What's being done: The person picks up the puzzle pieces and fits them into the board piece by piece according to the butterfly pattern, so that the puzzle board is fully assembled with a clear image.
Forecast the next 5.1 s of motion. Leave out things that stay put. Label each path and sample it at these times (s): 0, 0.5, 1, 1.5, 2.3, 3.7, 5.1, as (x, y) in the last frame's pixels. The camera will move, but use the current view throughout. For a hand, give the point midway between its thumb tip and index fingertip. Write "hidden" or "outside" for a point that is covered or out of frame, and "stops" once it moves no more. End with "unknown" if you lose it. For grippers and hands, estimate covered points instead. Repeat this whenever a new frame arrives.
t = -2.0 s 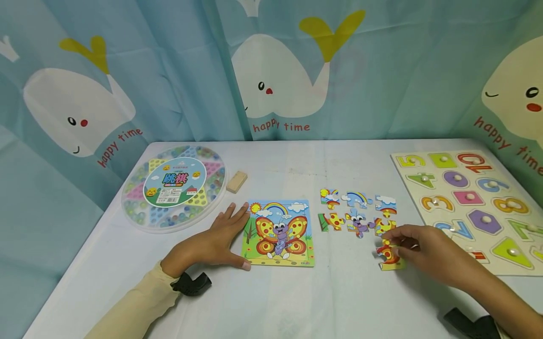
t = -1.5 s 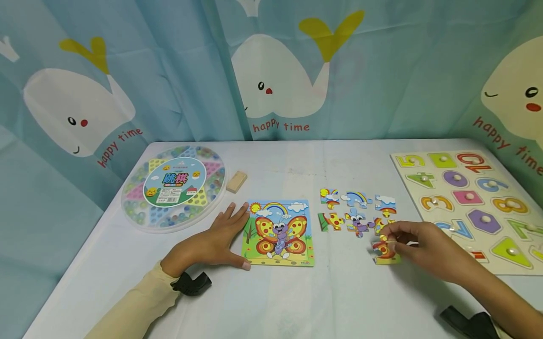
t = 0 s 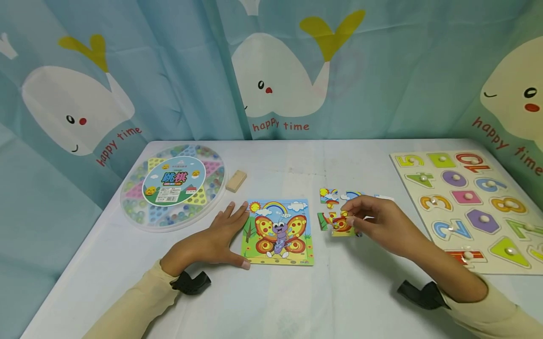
puzzle piece with orange lower wing: (341, 225) (323, 229) (308, 238) (298, 245) (296, 247) stops
right hand: (355, 219) (335, 222) (324, 230) (315, 237) (308, 240) (306, 241) (314, 234)

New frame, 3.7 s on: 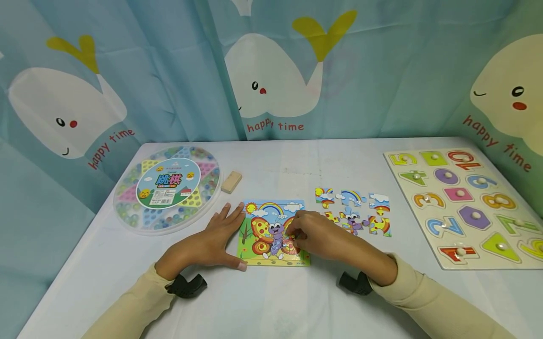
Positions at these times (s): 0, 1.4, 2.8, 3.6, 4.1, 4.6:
right hand: (302, 241) (310, 234) (333, 218) stops

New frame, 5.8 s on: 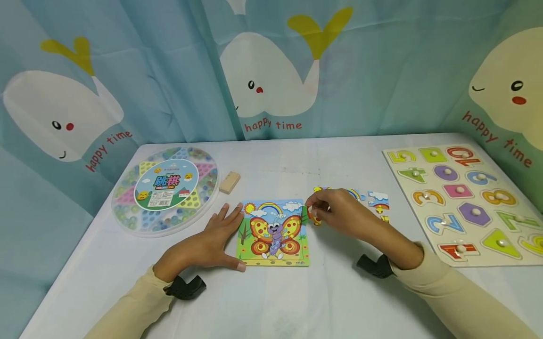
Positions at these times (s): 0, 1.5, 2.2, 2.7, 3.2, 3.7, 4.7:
puzzle piece with green tree and wing: (312, 216) (256, 227) (249, 231) stops
right hand: (321, 210) (266, 220) (258, 226) stops

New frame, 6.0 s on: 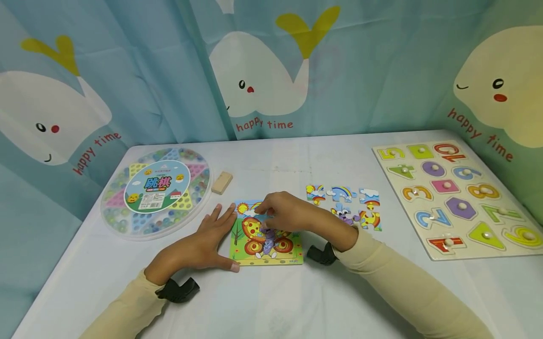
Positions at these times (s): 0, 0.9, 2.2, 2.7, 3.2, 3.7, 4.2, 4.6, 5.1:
right hand: (269, 220) (294, 212) (337, 212) (348, 214) (348, 213) (347, 215) (350, 214) (348, 210) (343, 210)

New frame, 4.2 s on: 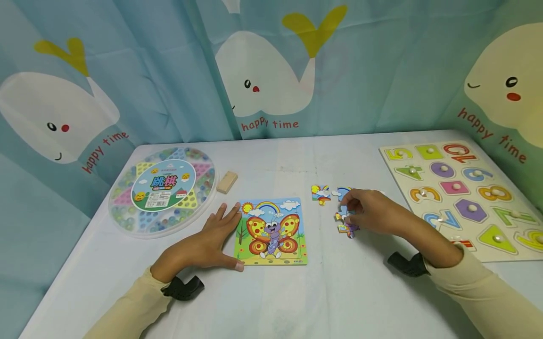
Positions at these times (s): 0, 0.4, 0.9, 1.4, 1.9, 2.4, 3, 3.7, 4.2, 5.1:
puzzle piece with purple butterfly face: (346, 222) (344, 222) (340, 220) (328, 216) (314, 214) (298, 214) (283, 220) (273, 227) stops
right hand: (356, 215) (353, 210) (348, 211) (338, 205) (325, 204) (309, 205) (292, 208) (278, 219) (275, 221) (275, 223)

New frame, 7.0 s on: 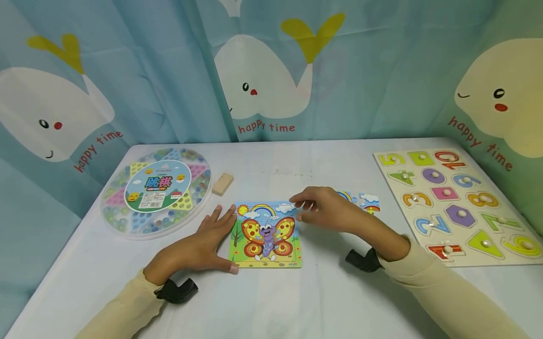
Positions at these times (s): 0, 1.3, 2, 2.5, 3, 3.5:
right hand: (305, 210) (371, 213) (381, 217) (381, 218) (374, 222) (370, 227)

